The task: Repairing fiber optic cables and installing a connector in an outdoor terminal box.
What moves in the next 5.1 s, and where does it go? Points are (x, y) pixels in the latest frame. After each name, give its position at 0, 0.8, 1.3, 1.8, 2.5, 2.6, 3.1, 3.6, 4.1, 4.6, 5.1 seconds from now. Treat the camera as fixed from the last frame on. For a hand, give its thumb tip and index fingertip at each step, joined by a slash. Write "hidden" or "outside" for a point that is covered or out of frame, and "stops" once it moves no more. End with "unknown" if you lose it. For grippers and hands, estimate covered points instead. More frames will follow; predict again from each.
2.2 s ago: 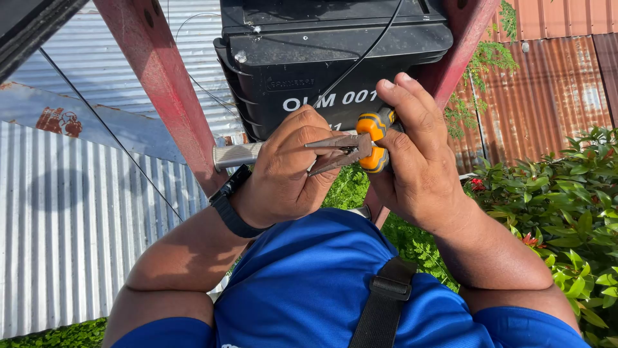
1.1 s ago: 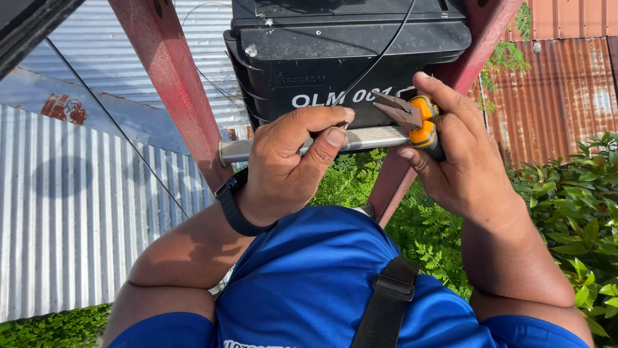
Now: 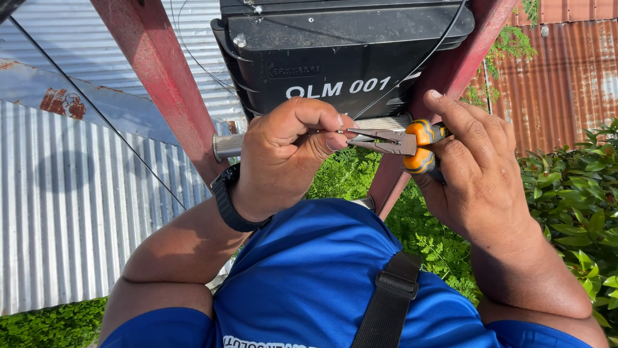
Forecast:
orange and black long-nose pliers: (417, 146) (417, 154) (415, 157) (410, 165) (415, 156) (413, 155) (412, 159) (385, 182) (390, 157) (413, 153) (417, 156)
black fiber optic drop cable: (365, 110) (327, 92) (329, 98) (320, 99) (332, 113) (331, 113) (327, 104) (330, 106) (321, 121) (355, 137) (363, 139)
left hand: (343, 137)/(338, 127) (344, 152)/(331, 146) (338, 159)/(321, 156) (336, 161)/(320, 164) (336, 156)/(323, 158) (334, 154)/(323, 154) (339, 147)/(326, 153) (340, 155)/(320, 157) (307, 159)/(295, 170) (327, 157)/(320, 149) (330, 159)/(326, 144)
right hand: (407, 157)/(430, 137) (422, 164)/(435, 147) (413, 166)/(434, 154) (411, 165)/(430, 156) (417, 159)/(435, 152) (418, 163)/(434, 152) (410, 172)/(427, 157) (366, 209)/(377, 185) (367, 200)/(362, 183) (401, 170)/(428, 147) (403, 171)/(427, 152)

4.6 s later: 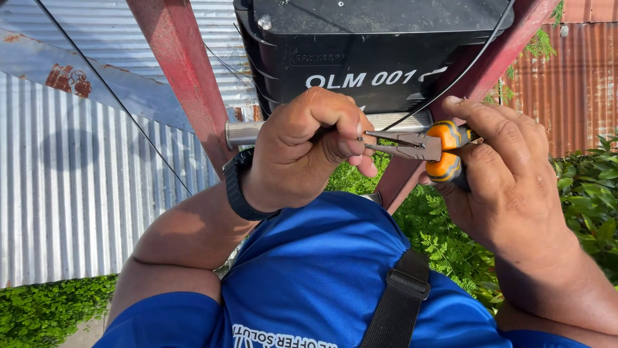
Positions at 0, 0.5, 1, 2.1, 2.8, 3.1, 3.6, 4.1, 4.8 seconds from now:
orange and black long-nose pliers: (442, 150) (447, 152) (447, 151) (445, 151) (447, 146) (444, 151) (431, 163) (403, 180) (388, 171)
black fiber optic drop cable: (388, 128) (393, 131) (361, 97) (380, 115) (379, 106) (378, 109) (354, 94) (370, 110) (345, 111)
left hand: (357, 147)/(349, 138) (359, 149)/(356, 133) (369, 145)/(358, 135) (359, 148)/(354, 136) (357, 134)/(350, 126) (356, 134)/(348, 132) (350, 124)/(342, 143) (352, 138)/(339, 145) (277, 97)/(276, 92)
right hand: (426, 167)/(461, 145) (429, 168)/(460, 149) (437, 159)/(462, 146) (450, 162)/(461, 147) (451, 146)/(472, 145) (456, 157)/(472, 151) (438, 184)/(450, 165) (387, 213)/(396, 192) (382, 209)/(376, 193)

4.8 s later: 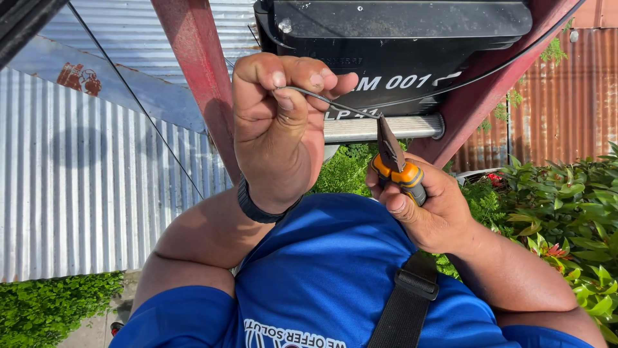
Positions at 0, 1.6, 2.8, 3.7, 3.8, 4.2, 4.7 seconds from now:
orange and black long-nose pliers: (397, 168) hidden outside stops
black fiber optic drop cable: (355, 108) (329, 106) (403, 72) (428, 53) (429, 52) (442, 60) (435, 51)
left hand: (289, 93)/(288, 89) (267, 69)/(248, 60) (376, 36)/outside (414, 54)/(414, 26) (420, 48)/(407, 41) (427, 77)/(421, 65) (423, 65)/(423, 53)

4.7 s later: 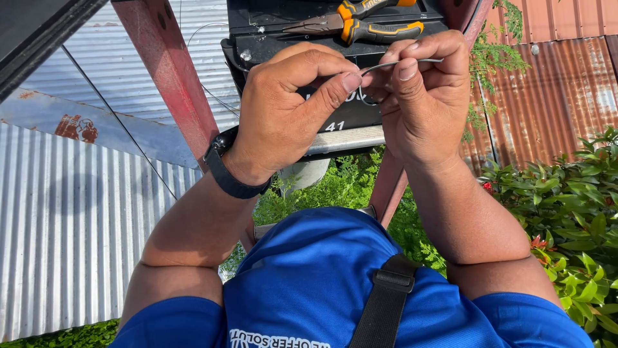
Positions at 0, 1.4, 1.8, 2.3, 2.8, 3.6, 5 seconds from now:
black fiber optic drop cable: (367, 71) (339, 93) (347, 86) (352, 85) (354, 78) (371, 91) (306, 68)
left hand: (356, 83)/(357, 73) (327, 81)/(320, 78) (341, 79)/(333, 70) (347, 84)/(349, 85) (339, 81)/(348, 80) (362, 94)/(357, 97) (309, 87)/(310, 77)
right hand: (405, 69)/(414, 61) (356, 119)/(348, 95) (352, 115)/(352, 92) (356, 101)/(345, 79) (356, 89)/(352, 73) (390, 84)/(389, 79) (376, 79)/(400, 21)

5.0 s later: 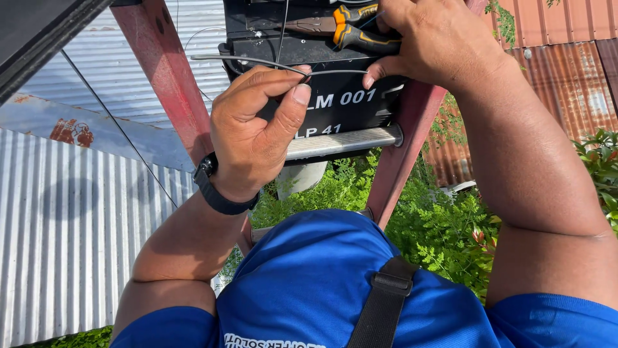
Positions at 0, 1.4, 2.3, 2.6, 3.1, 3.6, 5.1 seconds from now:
orange and black long-nose pliers: (345, 27) (367, 157) (367, 161) (373, 158) (377, 156) (380, 159) (362, 161)
black fiber optic drop cable: (301, 73) (336, 120) (346, 139) (355, 144) (359, 146) (360, 145) (317, 139)
left hand: (305, 92)/(305, 82) (325, 116)/(323, 108) (335, 138)/(342, 137) (335, 148)/(349, 138) (336, 161)/(352, 142) (340, 161)/(355, 143) (305, 128)/(310, 124)
right hand: (371, 82)/(393, 26) (361, 190)/(353, 150) (361, 190)/(349, 148) (366, 188)/(353, 147) (366, 186)/(357, 156) (364, 177)/(362, 153) (362, 195)/(343, 166)

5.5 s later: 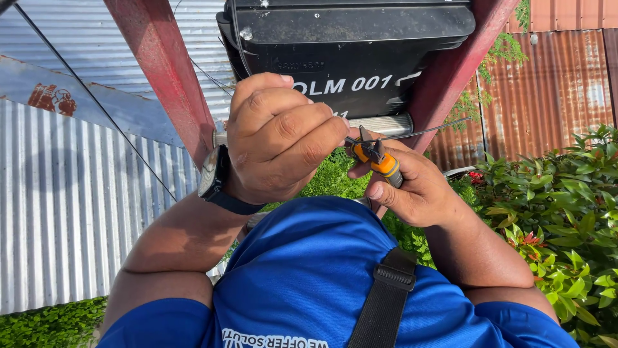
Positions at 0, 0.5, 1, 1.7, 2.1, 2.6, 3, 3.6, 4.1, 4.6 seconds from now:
orange and black long-nose pliers: (377, 159) (378, 156) (381, 157) (379, 160) (408, 117) outside (358, 7) (355, 16) stops
black fiber optic drop cable: (351, 140) (357, 145) (360, 148) (360, 151) (342, 128) (303, 57) (290, 44) (298, 35) (299, 25) (291, 12)
left hand: (330, 135)/(345, 125) (347, 143)/(353, 137) (339, 145)/(353, 135) (338, 154)/(351, 142) (330, 125)/(334, 123) (296, 65)/(293, 54) (289, 46)/(283, 42) (297, 37)/(292, 34) (298, 30)/(292, 28) (288, 20)/(284, 18)
right hand: (373, 189)/(357, 155) (374, 189)/(360, 161) (374, 188)/(359, 152) (363, 179)/(356, 158) (423, 143)/(390, 131) (391, 17)/outside (368, 35)/outside (478, 6)/outside outside outside

